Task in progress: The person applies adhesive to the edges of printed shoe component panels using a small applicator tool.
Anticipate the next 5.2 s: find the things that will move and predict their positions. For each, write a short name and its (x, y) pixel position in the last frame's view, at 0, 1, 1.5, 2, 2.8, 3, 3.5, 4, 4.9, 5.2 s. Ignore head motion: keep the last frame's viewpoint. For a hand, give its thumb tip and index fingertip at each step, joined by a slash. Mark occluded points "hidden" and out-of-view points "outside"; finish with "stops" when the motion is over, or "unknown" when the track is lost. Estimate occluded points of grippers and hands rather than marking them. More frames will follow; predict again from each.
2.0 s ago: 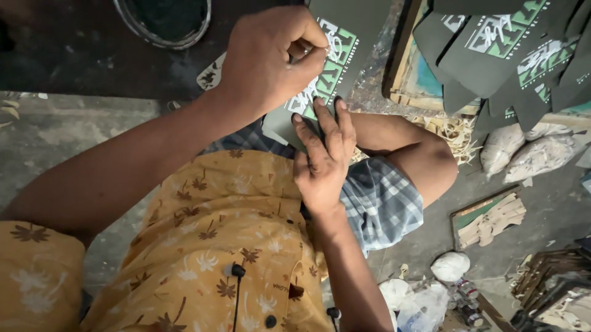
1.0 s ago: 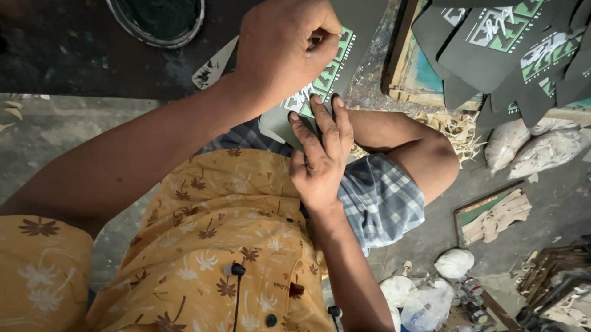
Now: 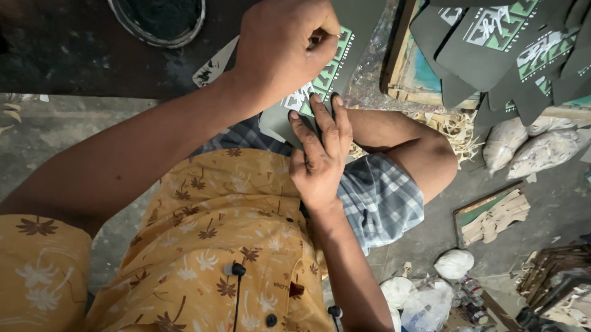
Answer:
small thin applicator stick: (339, 34) (341, 31) (280, 22) (196, 75) (204, 77) (180, 70) (144, 9) (157, 5) outside (156, 6)
left hand: (333, 33)/(328, 36) (334, 27)/(326, 33) (268, 20)/(263, 14) (190, 78)/(185, 75) (195, 71)/(183, 66) (174, 70)/(168, 64) (134, 10)/(131, 3) (151, 9)/(150, 6) (136, 4)/(122, 11) (141, 12)/(144, 5)
right hand: (306, 150)/(294, 118) (306, 148)/(294, 117) (303, 151)/(291, 118) (275, 172)/(264, 122) (218, 139)/(210, 93) (218, 139)/(209, 95) (236, 181)/(229, 160) (251, 169)/(245, 161) stops

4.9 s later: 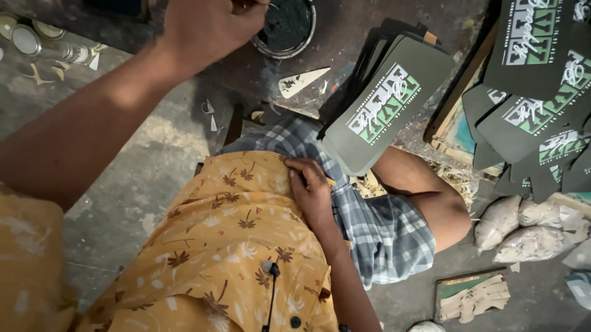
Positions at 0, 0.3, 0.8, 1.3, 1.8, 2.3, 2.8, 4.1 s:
small thin applicator stick: (272, 6) (275, 14) (299, 33) (330, 56) (394, 82) (398, 84) (399, 84) (424, 85)
left hand: (262, 7)/(246, 8) (261, 14)/(266, 9) (268, 25)/(265, 26) (325, 53)/(316, 42) (388, 79)/(381, 80) (391, 79)/(382, 82) (390, 76)/(381, 82) (411, 77)/(397, 84)
right hand: (291, 172)/(289, 163) (291, 173)/(289, 163) (291, 173)/(290, 164) (342, 192)/(353, 173) (340, 173)/(351, 152) (342, 174)/(351, 152) stops

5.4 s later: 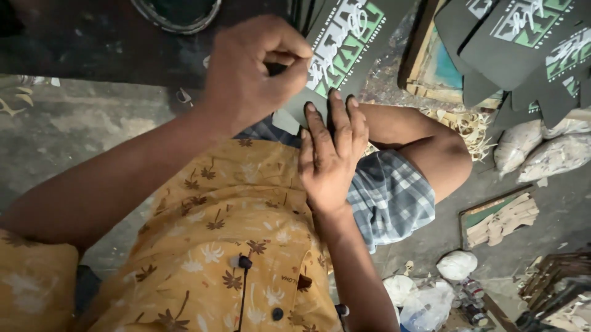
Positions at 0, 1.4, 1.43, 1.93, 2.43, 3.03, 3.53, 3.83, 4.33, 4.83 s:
small thin applicator stick: (312, 58) (309, 72) (310, 70) outside outside outside outside (206, 5) (315, 66) (314, 66)
left hand: (304, 58)/(300, 59) (305, 65)/(298, 69) (305, 63)/(298, 69) outside outside (155, 7)/(155, 3) outside (197, 14)/(193, 12) (309, 61)/(303, 64) (308, 63)/(303, 66)

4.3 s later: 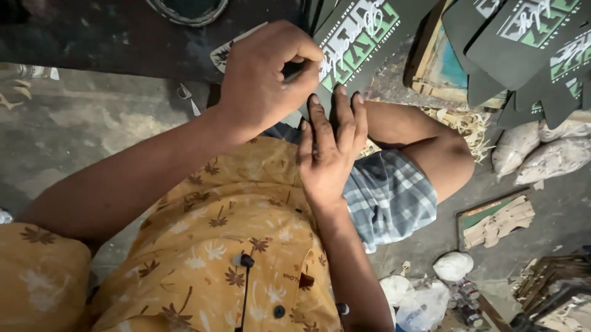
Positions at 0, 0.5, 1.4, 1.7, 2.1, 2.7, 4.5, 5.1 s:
small thin applicator stick: (322, 63) (322, 63) (323, 63) (317, 48) (319, 44) (321, 45) hidden outside
left hand: (316, 57)/(311, 60) (315, 59)/(311, 62) (316, 61)/(312, 63) (308, 47)/(305, 50) (309, 40)/(306, 44) (313, 40)/(303, 50) outside outside
right hand: (308, 123)/(313, 100) (308, 124)/(313, 100) (307, 124)/(314, 100) (307, 125)/(312, 101) (307, 124)/(310, 101) (306, 125)/(311, 100) outside (321, 145)/(341, 110)

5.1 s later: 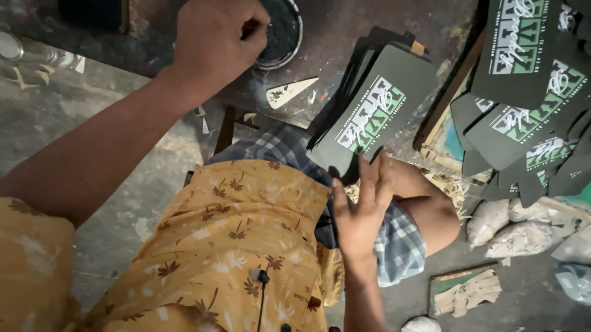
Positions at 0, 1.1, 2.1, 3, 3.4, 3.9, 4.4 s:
small thin applicator stick: (270, 25) (366, 104) (365, 107) (273, 29) (273, 31) (361, 109) (365, 108)
left hand: (258, 29)/(258, 25) (364, 102)/(359, 100) (362, 104)/(358, 101) (257, 34)/(258, 32) (264, 32)/(263, 31) (358, 105)/(354, 102) (359, 107)/(358, 103)
right hand: (340, 181)/(365, 155) (334, 169)/(353, 147) (335, 169)/(352, 147) (340, 174)/(360, 154) (341, 175)/(368, 155) (329, 172)/(366, 150) (330, 170)/(368, 148)

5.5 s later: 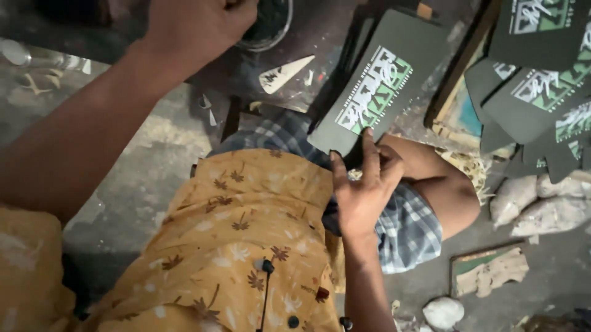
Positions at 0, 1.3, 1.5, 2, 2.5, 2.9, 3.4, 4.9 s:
small thin applicator stick: hidden (380, 60) (379, 60) (379, 62) (384, 55) (400, 60) (409, 58) hidden
left hand: (252, 4)/(231, 14) (372, 52)/(359, 58) (371, 51)/(353, 59) (375, 51)/(355, 59) (373, 52)/(369, 56) (389, 56)/(386, 60) (399, 50)/(379, 59) unknown
right hand: (333, 159)/(367, 133) (330, 157)/(367, 131) (330, 156)/(367, 130) (330, 157)/(368, 130) (330, 157)/(369, 130) (331, 156)/(369, 130) (330, 156)/(369, 129) (338, 192)/(346, 189)

